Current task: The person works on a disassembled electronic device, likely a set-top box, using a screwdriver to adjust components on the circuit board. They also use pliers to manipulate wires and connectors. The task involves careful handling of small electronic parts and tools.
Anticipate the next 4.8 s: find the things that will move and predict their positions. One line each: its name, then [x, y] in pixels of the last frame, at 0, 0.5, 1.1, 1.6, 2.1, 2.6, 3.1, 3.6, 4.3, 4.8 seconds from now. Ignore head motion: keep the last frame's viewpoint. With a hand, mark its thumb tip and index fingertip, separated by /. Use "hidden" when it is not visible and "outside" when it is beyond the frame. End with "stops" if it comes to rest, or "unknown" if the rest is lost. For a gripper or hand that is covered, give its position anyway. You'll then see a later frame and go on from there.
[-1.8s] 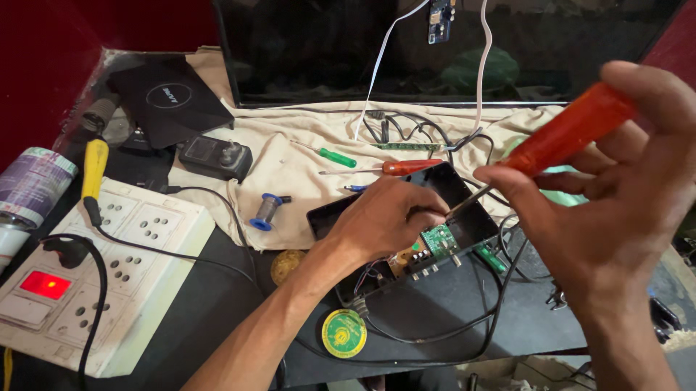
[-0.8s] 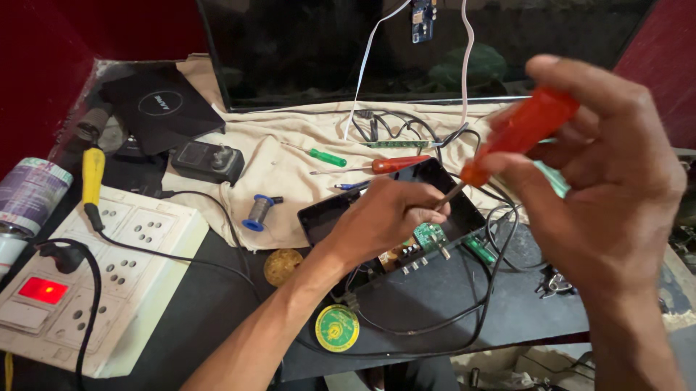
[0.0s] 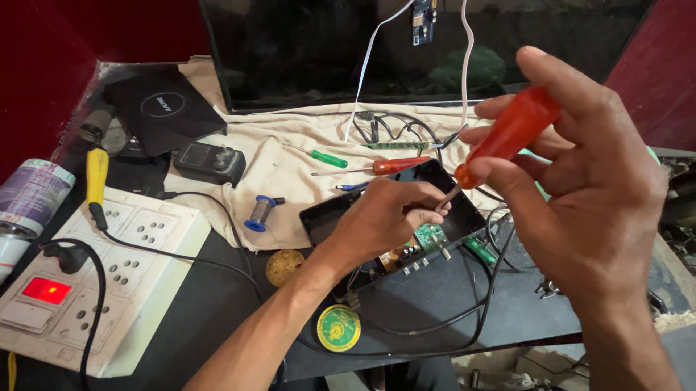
large orange-handled screwdriver: [487, 154] [518, 152] [543, 139] [542, 133] [535, 132] [532, 132] [523, 132] [477, 153] [457, 158] [437, 160]
left hand: [437, 217]/[449, 202] [411, 226]/[439, 198] [413, 219]/[425, 205] [405, 216]/[427, 161] [407, 213]/[428, 151] [405, 211]/[430, 156] [397, 223]/[426, 164] [403, 231]/[416, 214] [407, 232]/[413, 220] [406, 236]/[409, 224]
right hand: [487, 160]/[537, 60] [531, 144]/[616, 53] [560, 121]/[590, 74] [560, 112]/[588, 77] [560, 110]/[587, 62] [557, 112]/[576, 64] [541, 113]/[577, 60] [483, 141]/[551, 52] [465, 147]/[505, 48] [432, 172]/[469, 53]

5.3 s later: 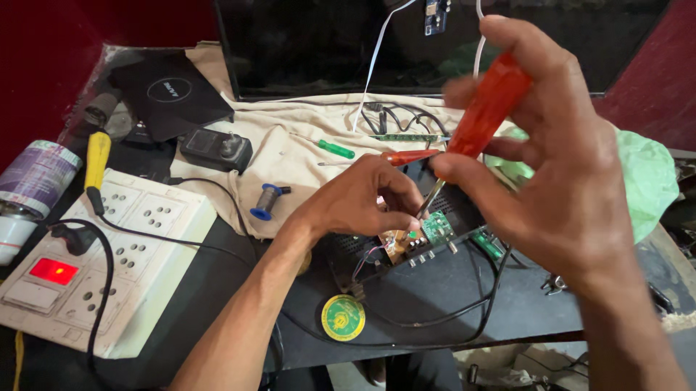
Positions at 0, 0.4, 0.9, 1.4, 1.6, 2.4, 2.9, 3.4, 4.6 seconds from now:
large orange-handled screwdriver: [461, 150] [464, 153] [460, 151] [466, 153] [467, 155] [459, 158] [456, 160] [458, 166] [491, 137]
left hand: [416, 229]/[415, 218] [413, 230]/[417, 221] [410, 229]/[416, 221] [410, 233]/[417, 223] [411, 234]/[417, 225] [408, 234]/[416, 227] [407, 236]/[417, 228] [285, 137]/[295, 120] [282, 139]/[285, 139]
right hand: [442, 164]/[501, 31] [451, 150]/[503, 39] [447, 152]/[503, 32] [442, 156]/[508, 41] [452, 165]/[505, 38] [451, 170]/[492, 48] [447, 173]/[489, 50] [458, 177]/[492, 62] [471, 152]/[566, 15]

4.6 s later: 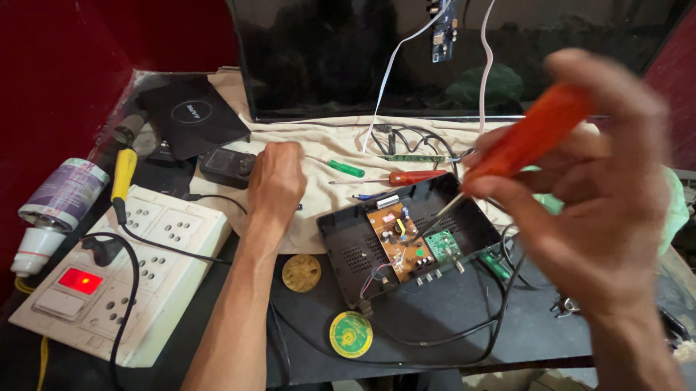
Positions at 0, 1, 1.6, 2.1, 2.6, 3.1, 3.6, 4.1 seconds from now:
large orange-handled screwdriver: [494, 165] [579, 133] [577, 125] [578, 124] [575, 126] [574, 127] [571, 127] [581, 129]
left hand: [297, 159]/[301, 159] [387, 180]/[393, 177] [382, 174]/[387, 168] [381, 168]/[386, 166] [383, 172]/[387, 167] [383, 169]/[390, 168] [384, 167]/[392, 165] [380, 153]/[389, 165]
right hand: [476, 177]/[558, 61] [586, 123]/[614, 100] [597, 120]/[625, 88] [604, 120]/[628, 88] [592, 123]/[621, 97] [593, 125]/[621, 98] [585, 124]/[619, 100] [609, 132]/[621, 102]

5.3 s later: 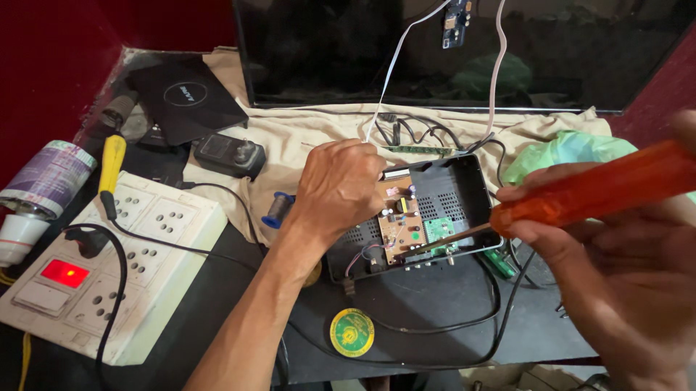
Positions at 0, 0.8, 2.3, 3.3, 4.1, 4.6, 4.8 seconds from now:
large orange-handled screwdriver: [533, 211] [511, 212] [458, 223] [464, 219] [453, 221] stops
left hand: [373, 183]/[361, 180] [373, 182]/[357, 182] [388, 194]/[378, 166] stops
right hand: [523, 224]/[544, 179] [510, 214]/[607, 121] [448, 232]/[510, 144] [450, 230]/[526, 135] [439, 239]/[500, 151] [432, 248]/[479, 154] [437, 239]/[502, 148]

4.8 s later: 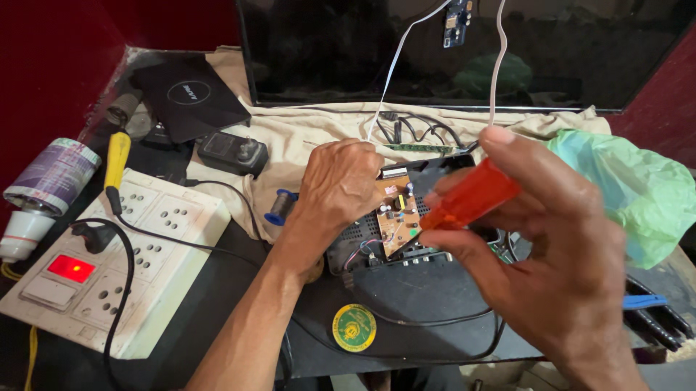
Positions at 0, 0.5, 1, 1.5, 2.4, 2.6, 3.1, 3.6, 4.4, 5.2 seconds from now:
large orange-handled screwdriver: [448, 213] [448, 211] [454, 204] [329, 63] [292, 184] [299, 176] stops
open black set-top box with circuit boards: [406, 219] [401, 222] [402, 224] [402, 221] [418, 210] [397, 215] [382, 207] [376, 210] stops
blue-handled wire cutters: [635, 301] [635, 301] [635, 301] [635, 301] [635, 301] [635, 301] [635, 301] [561, 278] [539, 297] [539, 297]
black-handled pliers: [650, 315] [650, 315] [650, 315] [650, 315] [650, 315] [650, 315] [650, 315] [606, 275] [631, 283] [616, 253]
left hand: [390, 193]/[378, 163] [389, 198]/[378, 164] [390, 200]/[376, 172] [392, 197]/[376, 172] [402, 189]/[395, 174] [377, 175]/[375, 171] [359, 170]/[366, 154] [356, 169]/[361, 156] [357, 172]/[360, 160] [352, 174]/[358, 158]
right hand: [436, 231]/[498, 140] [432, 229]/[492, 134] [430, 216]/[494, 117] [348, 99]/outside [339, 218]/[322, 184] [448, 355]/[432, 322] [648, 316]/[652, 266] [582, 308]/[585, 281] [634, 311]/[644, 287] [608, 313]/[608, 294]

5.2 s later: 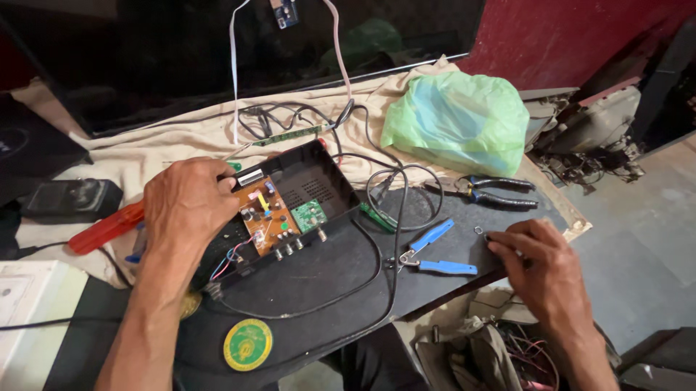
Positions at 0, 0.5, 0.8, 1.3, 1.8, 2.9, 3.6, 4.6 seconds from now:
thin metal washer: [486, 236] [459, 239] [335, 252] [328, 240] [324, 240] hidden hidden hidden
small metal nut: [478, 229] [478, 229] [478, 229] [478, 229] [478, 229] [470, 235] [469, 225] [300, 249]
left hand: [228, 190]/[230, 171] [237, 175]/[247, 154] [311, 252]/[316, 226] [313, 250]/[318, 222] [309, 243]/[319, 222] [313, 243]/[316, 224] [314, 247]/[311, 228] [316, 249]/[312, 225]
right hand: [496, 248]/[492, 231] [462, 240]/[465, 229] [341, 253]/[340, 245] [334, 244]/[334, 232] [337, 245]/[333, 237] [482, 234]/[482, 221] [482, 219]/[484, 211] [336, 245]/[337, 235]

